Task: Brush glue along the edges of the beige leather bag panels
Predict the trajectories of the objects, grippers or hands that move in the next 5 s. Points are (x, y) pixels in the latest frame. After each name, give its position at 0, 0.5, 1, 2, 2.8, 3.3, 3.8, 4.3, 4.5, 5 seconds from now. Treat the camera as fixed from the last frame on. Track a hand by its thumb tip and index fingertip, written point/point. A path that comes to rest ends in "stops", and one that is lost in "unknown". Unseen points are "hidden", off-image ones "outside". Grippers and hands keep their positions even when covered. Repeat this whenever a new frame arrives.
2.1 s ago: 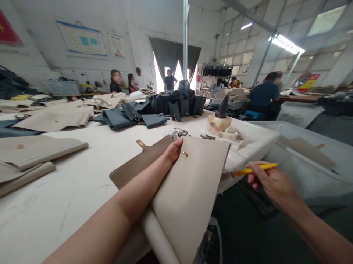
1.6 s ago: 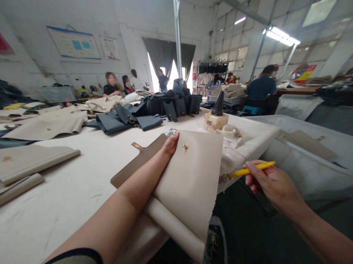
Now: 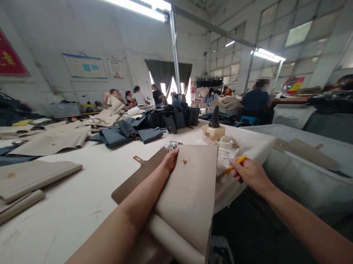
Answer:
beige leather bag panel: (184, 192) (180, 200) (174, 199) (174, 203) (174, 199) (188, 162) (184, 168) (181, 170) (183, 167) (185, 167)
yellow-handled glue brush: (233, 167) (240, 199) (244, 234) (246, 206) (266, 247) (271, 226) (276, 207) (223, 179) (221, 182) (230, 164)
left hand: (181, 148)/(182, 149) (176, 158)/(175, 156) (161, 164)/(159, 165) (163, 172)/(164, 173) (167, 169)/(169, 174) (175, 114)/(181, 114) (149, 154)/(155, 151) (147, 161)/(152, 158) (151, 160)/(155, 157) (154, 162)/(158, 159)
right hand: (228, 157)/(236, 175) (234, 185)/(244, 210) (242, 222)/(244, 238) (248, 202)/(247, 212) (267, 239)/(261, 245) unknown

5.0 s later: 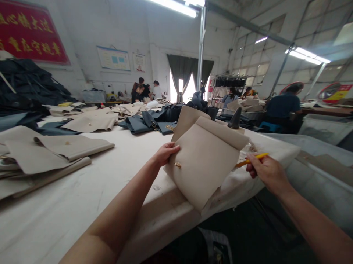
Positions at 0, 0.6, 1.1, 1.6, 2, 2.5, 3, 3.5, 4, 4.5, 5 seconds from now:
beige leather bag panel: (206, 157) (204, 160) (201, 163) (200, 166) (200, 165) (202, 165) (204, 163) (203, 161) stops
yellow-handled glue brush: (249, 161) (238, 175) (236, 178) (236, 180) (238, 177) (244, 177) (246, 178) (238, 182) (246, 174) (252, 188) (231, 206)
left hand: (182, 148)/(182, 148) (181, 152)/(181, 151) (179, 152)/(179, 152) (178, 154)/(179, 153) (179, 154)/(179, 153) (179, 154)/(180, 153) (180, 154)/(180, 154) (179, 155)/(180, 154) (179, 154)/(181, 153) (179, 152)/(180, 150) (174, 148)/(175, 147)
right hand: (244, 153)/(246, 171) (236, 162)/(237, 172) (236, 166)/(237, 174) (238, 168)/(237, 177) (240, 165)/(238, 174) (243, 167)/(245, 186) (244, 167)/(245, 186) (240, 168)/(242, 185) (246, 163)/(250, 180) (254, 180)/(251, 189) (227, 210)/(227, 207)

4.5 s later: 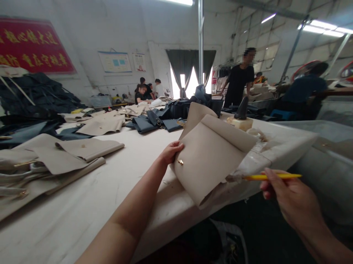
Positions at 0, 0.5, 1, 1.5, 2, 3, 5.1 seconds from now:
beige leather bag panel: (211, 154) (209, 152) (209, 152) (207, 151) (205, 153) (207, 157) (198, 158)
yellow-handled glue brush: (263, 177) (240, 195) (244, 194) (256, 205) (259, 192) (240, 200) (282, 125)
left hand: (186, 146)/(187, 145) (180, 143)/(182, 143) (196, 135)/(196, 135) (190, 131)/(191, 129) (186, 134)/(188, 132) (201, 125)/(203, 128) (182, 130)/(180, 129)
right hand: (264, 169)/(261, 179) (236, 199)/(236, 197) (238, 194)/(236, 192) (257, 208)/(251, 202) (257, 189)/(251, 189) (236, 200)/(231, 200) (285, 114)/(282, 122)

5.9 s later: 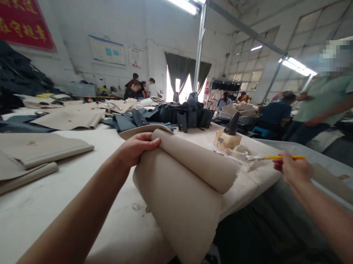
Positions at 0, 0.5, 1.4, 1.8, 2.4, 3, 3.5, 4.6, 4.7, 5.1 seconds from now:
beige leather bag panel: (183, 187) (179, 187) (173, 186) (172, 191) (163, 198) (164, 201) (165, 198) (174, 197) (174, 194) (204, 166)
yellow-handled glue brush: hidden hidden (233, 199) (229, 235) (224, 240) (236, 218) (229, 255) (308, 262) hidden hidden
left hand: (162, 142)/(161, 141) (156, 143)/(159, 141) (152, 146)/(157, 145) (148, 152)/(155, 150) (134, 163)/(145, 160) (138, 166)/(150, 162) (138, 166)/(149, 162) (170, 144)/(168, 150) (171, 143)/(171, 148) (172, 122)/(178, 124)

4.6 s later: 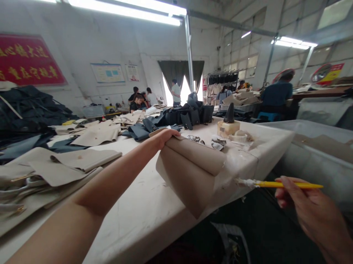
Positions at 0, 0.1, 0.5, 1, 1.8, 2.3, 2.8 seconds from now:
beige leather bag panel: (191, 169) (191, 167) (207, 145) (196, 165) (194, 166) (195, 165) (197, 168)
yellow-handled glue brush: (279, 185) hidden hidden hidden (234, 184) (247, 165) (239, 184)
left hand: (181, 135)/(180, 139) (181, 134)/(182, 138) (180, 119)/(184, 120) (167, 155)/(171, 153) (167, 160)/(170, 161) stops

